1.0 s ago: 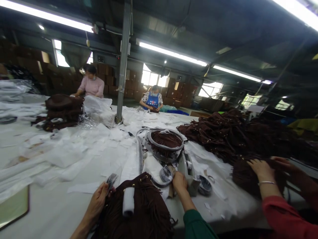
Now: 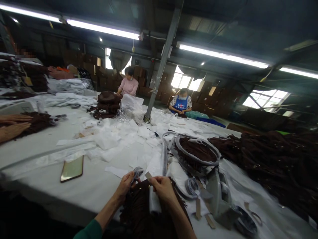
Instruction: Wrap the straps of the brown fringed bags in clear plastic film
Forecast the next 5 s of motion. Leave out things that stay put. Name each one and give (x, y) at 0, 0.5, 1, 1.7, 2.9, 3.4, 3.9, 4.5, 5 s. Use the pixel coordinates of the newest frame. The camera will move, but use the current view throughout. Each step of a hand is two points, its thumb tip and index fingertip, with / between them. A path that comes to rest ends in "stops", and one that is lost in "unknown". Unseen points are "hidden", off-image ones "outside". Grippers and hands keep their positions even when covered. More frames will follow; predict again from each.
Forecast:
coiled bag strap in clear film: (138, 173) (139, 174) (141, 174) (146, 172) (151, 172) (149, 168) (148, 166) (144, 167) (144, 167)
small cardboard piece: (149, 177) (143, 175) (136, 171) (139, 170) (148, 173) (145, 164) (144, 163) (144, 164) (143, 165)
left hand: (135, 171)/(139, 180) (136, 172)/(137, 177) (138, 174)/(137, 179) (142, 174)/(139, 177) (150, 175)/(150, 181) (149, 164)/(146, 174) (146, 165)/(144, 173) (144, 168)/(141, 173) (143, 171)/(142, 175)
right hand: (153, 173)/(152, 178) (140, 172)/(142, 181) (141, 176)/(141, 178) (144, 174)/(143, 176) (151, 176)/(149, 175) (149, 174)/(153, 168) (151, 169)/(150, 171) (146, 165)/(146, 168) (146, 167)/(143, 163)

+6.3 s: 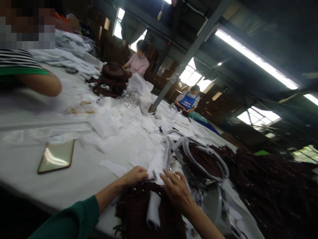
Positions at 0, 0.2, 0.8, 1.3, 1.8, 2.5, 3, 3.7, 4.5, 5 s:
coiled bag strap in clear film: (152, 176) (149, 170) stops
left hand: (147, 176)/(144, 179) (147, 170)/(143, 177) (148, 172)/(144, 177) (149, 172)/(145, 177) (149, 172)/(145, 178) (150, 178)/(150, 177) (150, 180)/(150, 178) (150, 172)/(150, 174) (149, 162)/(148, 177) (149, 162)/(147, 177)
right hand: (166, 183)/(162, 174) (211, 194)/(209, 188) (233, 226)/(231, 235) outside outside (153, 176)/(150, 182) (151, 170)/(155, 185) (152, 171)/(152, 177) (150, 171)/(151, 166) (151, 173)/(152, 165)

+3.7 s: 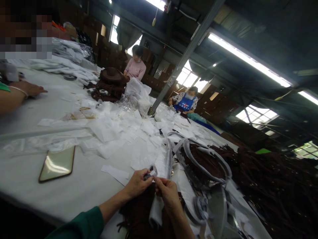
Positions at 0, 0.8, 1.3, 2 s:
left hand: (152, 177)/(152, 178) (151, 166)/(151, 182) (151, 167)/(150, 182) (153, 171)/(151, 179)
right hand: (155, 176)/(155, 182) (152, 176)/(153, 170) stops

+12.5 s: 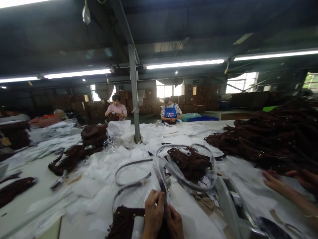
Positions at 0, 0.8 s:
left hand: (162, 192)/(162, 203) (161, 201)/(163, 213)

